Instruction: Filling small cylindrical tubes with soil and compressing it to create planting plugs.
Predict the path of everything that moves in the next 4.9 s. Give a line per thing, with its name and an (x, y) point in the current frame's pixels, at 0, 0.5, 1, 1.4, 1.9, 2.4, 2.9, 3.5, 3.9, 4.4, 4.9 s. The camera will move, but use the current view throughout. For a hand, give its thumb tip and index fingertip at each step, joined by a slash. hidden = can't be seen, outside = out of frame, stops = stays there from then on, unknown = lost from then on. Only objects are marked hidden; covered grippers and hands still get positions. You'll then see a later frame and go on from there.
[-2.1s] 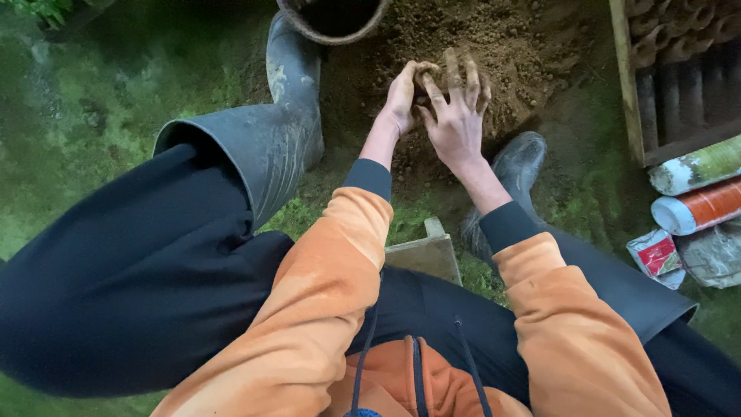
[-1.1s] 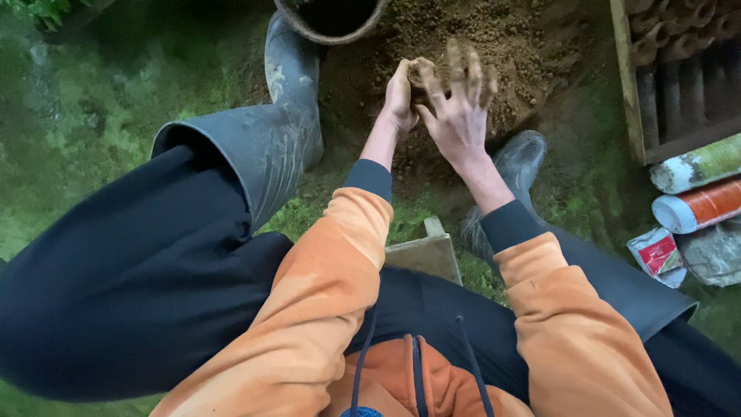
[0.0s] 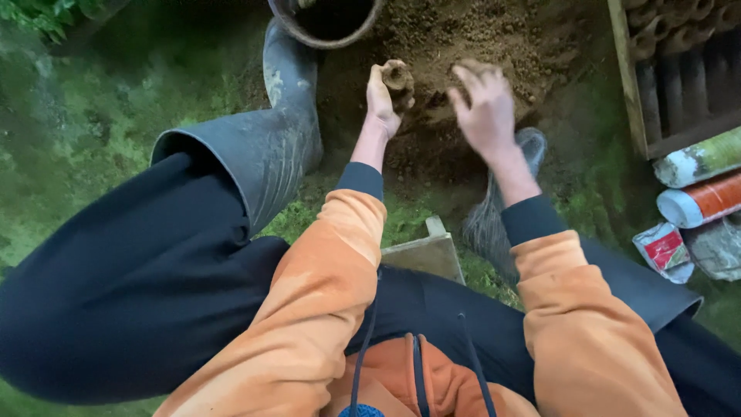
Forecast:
soil-filled planting tube: (397, 81) (402, 81) (419, 78) (419, 84) (420, 68) (411, 79) (354, 85) (417, 76) (423, 80) (423, 81) (423, 73)
left hand: (387, 69)/(401, 70) (394, 68)/(403, 72) (409, 61)/(423, 66) (410, 63)/(426, 71) (414, 51)/(427, 58) (398, 60)/(413, 69) (342, 75)/(357, 77) (404, 61)/(425, 61) (416, 61)/(427, 67) (419, 62)/(434, 65) (398, 47)/(428, 41)
right hand: (448, 91)/(454, 67) (462, 88)/(456, 79) (417, 94)/(442, 54) (417, 94)/(416, 76) (420, 85)/(410, 62) (406, 95)/(403, 64) (400, 107)/(393, 93) (413, 89)/(421, 58) (420, 97)/(432, 63) (421, 93)/(424, 67) (417, 97)/(442, 55)

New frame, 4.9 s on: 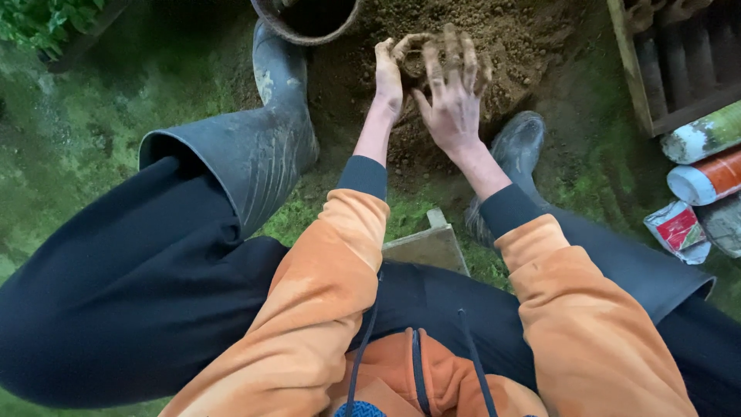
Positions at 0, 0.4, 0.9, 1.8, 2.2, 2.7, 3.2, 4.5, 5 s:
soil-filled planting tube: (413, 65) (413, 70) (412, 71) (411, 73) (414, 71) (421, 69) (547, 47) (672, 35) (672, 29)
left hand: (385, 40)/(416, 32) (384, 46)/(415, 34) (383, 45)/(417, 33) (382, 46)/(415, 35) (384, 48)/(413, 27) (393, 39)/(431, 28) (422, 58)/(420, 82) (423, 64)/(418, 59) (384, 92)/(360, 72)
right hand: (407, 90)/(429, 45) (410, 89)/(421, 51) (412, 87)/(414, 66) (408, 90)/(407, 64) (405, 86)/(412, 64) (419, 88)/(422, 55) (537, 70)/(535, 34) (654, 38)/(689, 21) (661, 38)/(672, 19)

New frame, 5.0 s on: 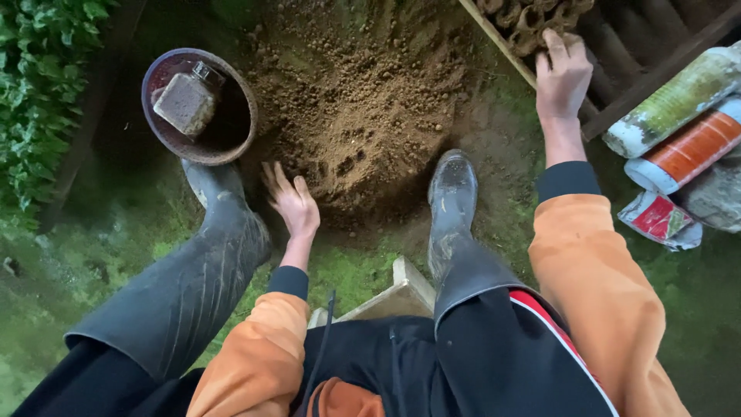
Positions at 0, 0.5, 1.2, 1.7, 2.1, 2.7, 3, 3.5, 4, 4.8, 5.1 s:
shiny clear plastic tube sleeve: hidden hidden hidden hidden hidden hidden hidden (201, 137) (214, 119) (220, 134) (222, 140)
left hand: (296, 177)/(276, 161) (310, 178)/(289, 160) (306, 171)/(308, 171) (293, 165)/(297, 170) (282, 174)/(288, 176) (271, 177)/(282, 177) (253, 179)/(264, 174) (213, 181)/(216, 178) (219, 139)/(215, 139) (203, 145)/(205, 146) (193, 152)/(188, 144)
right hand: (548, 47)/(548, 30) (544, 52)/(550, 35) (328, 192)/(319, 190) (245, 137)/(236, 132) (233, 120)/(236, 122) (241, 116)/(248, 122) (230, 131)/(230, 122) (216, 124)/(213, 122) (237, 111)/(227, 110) (245, 124)/(255, 124) (225, 126)/(222, 130)

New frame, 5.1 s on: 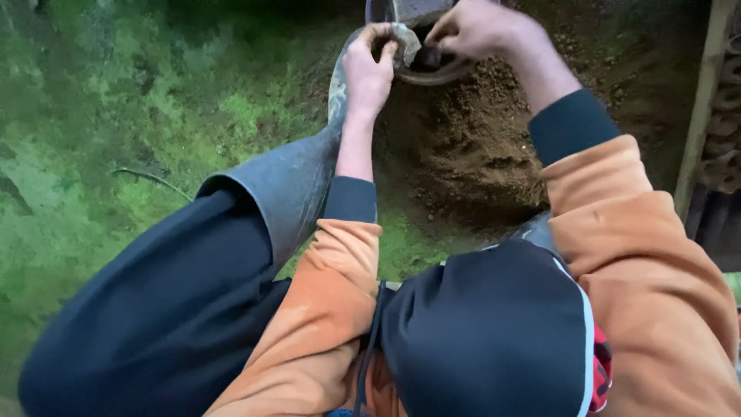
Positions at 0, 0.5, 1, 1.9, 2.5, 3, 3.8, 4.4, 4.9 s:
dirty translucent plastic tube sleeve: (405, 43) (409, 38) (482, 21) (583, 130) (712, 205) (575, 139) (569, 143) stops
shiny clear plastic tube sleeve: (428, 56) (432, 50) (435, 44) hidden hidden (459, 63) stops
left hand: (390, 44)/(395, 33) (404, 43)/(410, 32) (421, 54)/(417, 51) (442, 53)/(435, 54) (466, 61)/(458, 78) (568, 128)/(566, 129) (580, 125)/(584, 121) (568, 139)/(575, 127) (576, 141)/(576, 136)
right hand: (440, 44)/(425, 43) (425, 39)/(423, 29) (497, 20)/(493, 24) (586, 141)/(593, 145) outside/(714, 200) (617, 160)/(595, 131) (580, 139)/(576, 143) (575, 141)/(570, 139) (569, 141)/(569, 140)

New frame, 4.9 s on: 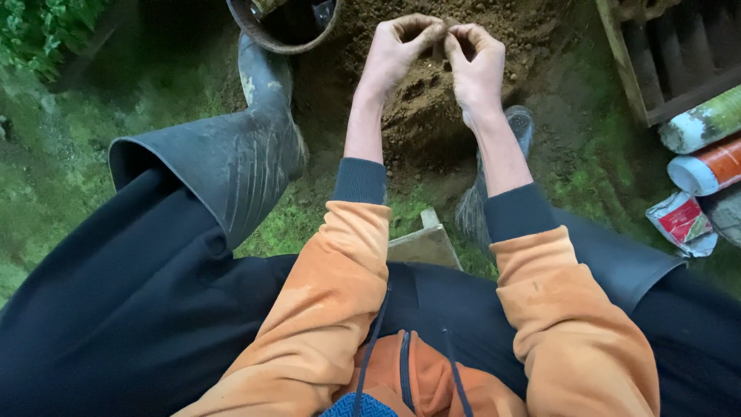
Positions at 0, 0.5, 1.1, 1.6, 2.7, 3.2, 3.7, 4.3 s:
dirty translucent plastic tube sleeve: (445, 41) (445, 32) (432, 37) (428, 44) (431, 47) hidden hidden (405, 80)
left hand: (444, 30)/(446, 27) (438, 28)/(442, 15) (428, 28)/(433, 19) (421, 37)/(414, 10) (425, 41)/(425, 9) unknown
right hand: (444, 35)/(443, 34) (456, 32)/(454, 35) (456, 20)/(460, 14) (446, 27)/(444, 34) (420, 55)/(420, 29) (382, 119)/(375, 71) (402, 98)/(391, 90) (411, 85)/(393, 66)

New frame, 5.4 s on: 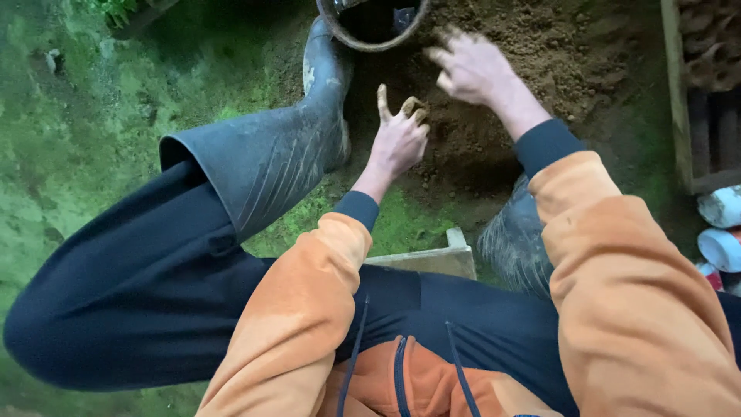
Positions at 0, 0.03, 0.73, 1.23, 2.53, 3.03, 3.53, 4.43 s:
dirty translucent plastic tube sleeve: (418, 114) (415, 113) (459, 105) (453, 108) (461, 118) (449, 114) (458, 119) (442, 122)
left hand: (423, 134)/(422, 134) (419, 134)/(419, 134) (451, 131)/(461, 127) (453, 135)/(455, 132) (467, 133)/(471, 122) (459, 133)/(451, 134) (457, 136)/(454, 132) (451, 139)/(450, 131)
right hand: (437, 75)/(424, 48) (436, 83)/(422, 56) (467, 110)/(454, 91) (482, 108)/(451, 78) (480, 124)/(456, 88) (517, 119)/(558, 74) (497, 127)/(483, 102) (467, 122)/(448, 92)

